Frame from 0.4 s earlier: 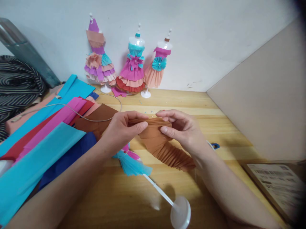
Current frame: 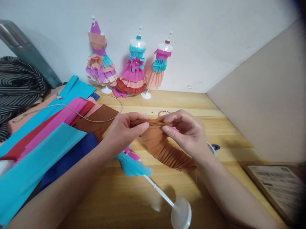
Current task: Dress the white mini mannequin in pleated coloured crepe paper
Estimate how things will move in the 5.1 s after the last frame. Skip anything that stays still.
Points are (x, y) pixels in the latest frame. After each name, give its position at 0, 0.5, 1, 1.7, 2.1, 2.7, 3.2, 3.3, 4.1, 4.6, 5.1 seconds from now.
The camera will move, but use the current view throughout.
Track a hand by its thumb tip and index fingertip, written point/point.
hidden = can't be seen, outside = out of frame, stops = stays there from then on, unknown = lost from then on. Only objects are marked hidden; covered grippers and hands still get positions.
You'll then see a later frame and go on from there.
left hand: (153, 125)/(152, 122) (154, 127)/(154, 122) (153, 126)/(155, 124) (151, 124)/(147, 113) (149, 128)/(153, 121) (148, 127)/(149, 128) (150, 129)/(151, 128) (149, 127)/(149, 131) (148, 128)/(148, 134) (149, 137)/(153, 122) (143, 127)/(143, 133)
right hand: (163, 127)/(165, 124) (161, 128)/(159, 123) (161, 125)/(158, 125) (162, 124)/(159, 126) (162, 128)/(159, 130) (162, 129)/(159, 131) (160, 131)/(157, 132) (160, 131)/(157, 132) (162, 130)/(163, 133) (159, 131)/(161, 135) (167, 128)/(157, 118)

